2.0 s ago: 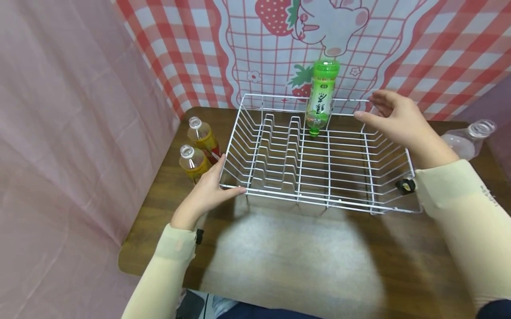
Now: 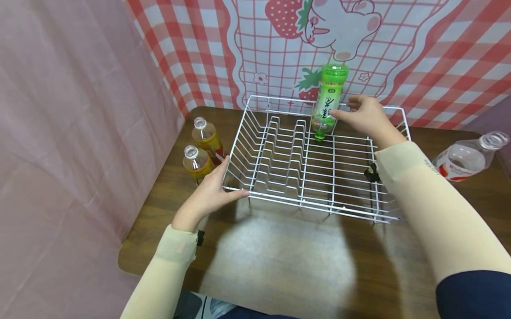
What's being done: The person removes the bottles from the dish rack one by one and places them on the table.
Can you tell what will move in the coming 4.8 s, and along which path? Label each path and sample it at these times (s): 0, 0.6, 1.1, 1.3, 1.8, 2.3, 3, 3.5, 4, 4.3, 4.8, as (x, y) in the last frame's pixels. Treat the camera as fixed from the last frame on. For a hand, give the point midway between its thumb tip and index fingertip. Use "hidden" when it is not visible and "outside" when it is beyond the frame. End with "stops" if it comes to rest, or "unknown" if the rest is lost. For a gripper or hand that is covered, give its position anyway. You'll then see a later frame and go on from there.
green tea bottle: (329, 101) (329, 101) (329, 101) (329, 101) (329, 100) (330, 99) (329, 99) (330, 98) (335, 93) (337, 89) (337, 87)
right hand: (345, 104) (340, 109) (337, 112) (333, 114) (326, 116) (323, 117) (323, 116) (325, 116) (329, 112) (332, 110) (334, 110)

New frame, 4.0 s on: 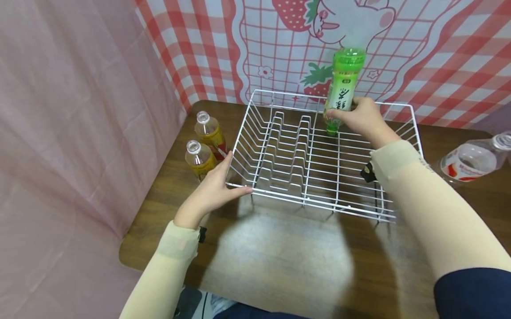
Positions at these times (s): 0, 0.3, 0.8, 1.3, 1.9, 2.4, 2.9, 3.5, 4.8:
green tea bottle: (343, 90) (345, 86) (346, 84) (350, 84) (357, 87) (359, 90) (359, 96) (356, 102) (346, 124)
right hand: (336, 109) (339, 108) (341, 108) (345, 111) (352, 114) (355, 119) (356, 123) (359, 131) (365, 142)

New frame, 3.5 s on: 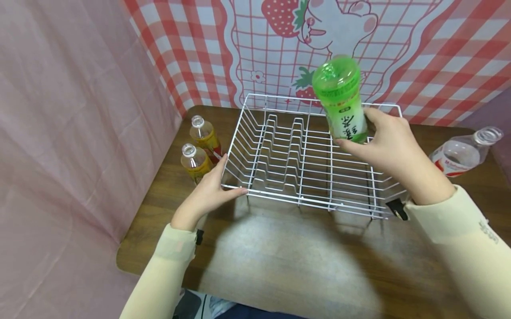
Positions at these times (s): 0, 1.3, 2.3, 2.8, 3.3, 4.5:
green tea bottle: (343, 103) (334, 125) (326, 142) (325, 147) (326, 149) (325, 154)
right hand: (347, 131) (353, 141) (349, 151) (350, 155) (349, 158) (348, 162)

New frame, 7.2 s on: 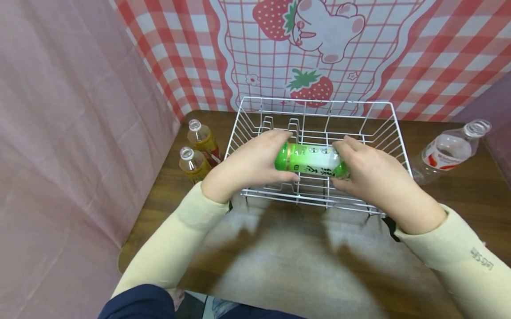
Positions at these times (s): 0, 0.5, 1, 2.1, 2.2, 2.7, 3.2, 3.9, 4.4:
green tea bottle: (311, 159) (311, 162) (308, 163) (303, 162) (301, 162) (296, 160) (289, 160) (277, 161) (264, 163)
left hand: (300, 156) (305, 165) (307, 170) (294, 168) (293, 167) (287, 166) (281, 166) (272, 167) (263, 172)
right hand: (337, 165) (333, 166) (330, 168) (329, 161) (332, 161) (352, 156) (367, 157) (382, 157) (390, 157)

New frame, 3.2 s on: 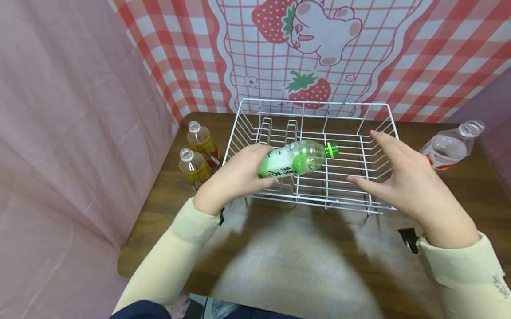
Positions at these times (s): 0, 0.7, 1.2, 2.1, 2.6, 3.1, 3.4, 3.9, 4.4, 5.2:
green tea bottle: (288, 160) (276, 162) (264, 164) (233, 171) (218, 176) (208, 187) (206, 191) (207, 195) (209, 197) (209, 201)
left hand: (280, 166) (271, 168) (262, 173) (240, 178) (229, 182) (221, 191) (219, 194) (219, 197) (221, 199) (222, 203)
right hand: (365, 158) (379, 157) (388, 157) (387, 161) (393, 164) (393, 165) (395, 165) stops

